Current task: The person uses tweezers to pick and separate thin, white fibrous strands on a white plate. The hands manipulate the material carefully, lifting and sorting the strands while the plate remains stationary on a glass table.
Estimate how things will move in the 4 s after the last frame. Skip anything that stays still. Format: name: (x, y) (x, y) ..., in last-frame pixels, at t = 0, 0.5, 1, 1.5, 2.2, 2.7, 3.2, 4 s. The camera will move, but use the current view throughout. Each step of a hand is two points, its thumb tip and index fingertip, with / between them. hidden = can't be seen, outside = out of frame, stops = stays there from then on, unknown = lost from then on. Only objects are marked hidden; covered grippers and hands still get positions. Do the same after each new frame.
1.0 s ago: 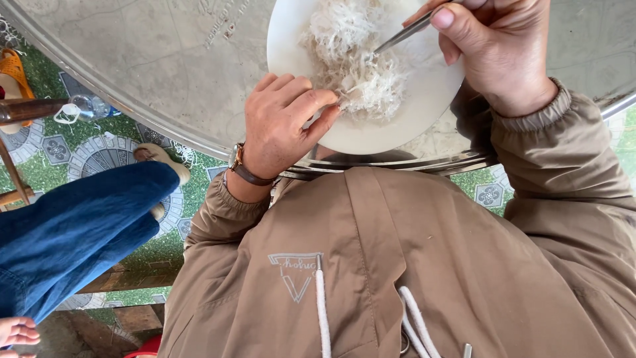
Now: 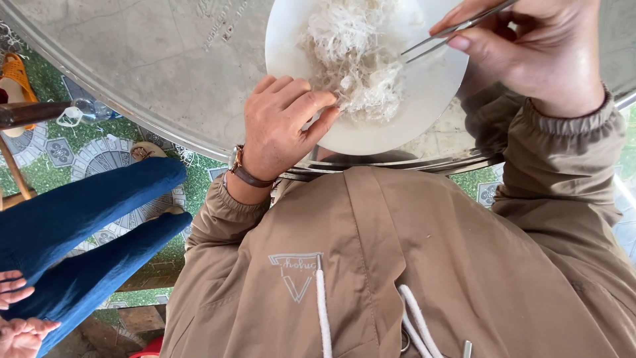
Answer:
metal tweezers: (457, 29) (444, 81) (471, 33) (430, 88) (462, 30) stops
right hand: (446, 32)/(447, 24) (432, 90)/(429, 76) (454, 35)/(460, 27) (417, 105)/(413, 86) (447, 36)/(450, 30) (448, 32)/(453, 26) (449, 32)/(454, 23) (448, 33)/(452, 27)

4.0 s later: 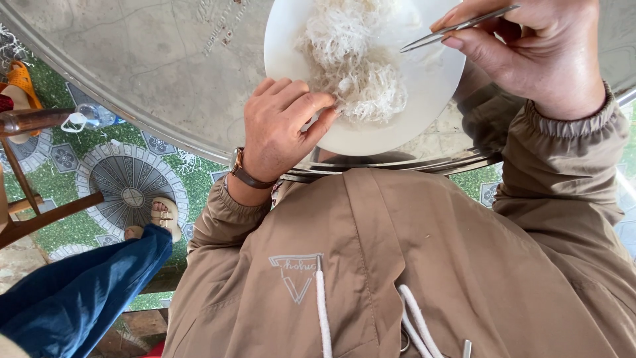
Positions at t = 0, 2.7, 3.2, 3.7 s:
metal tweezers: (459, 28) hidden hidden (435, 0)

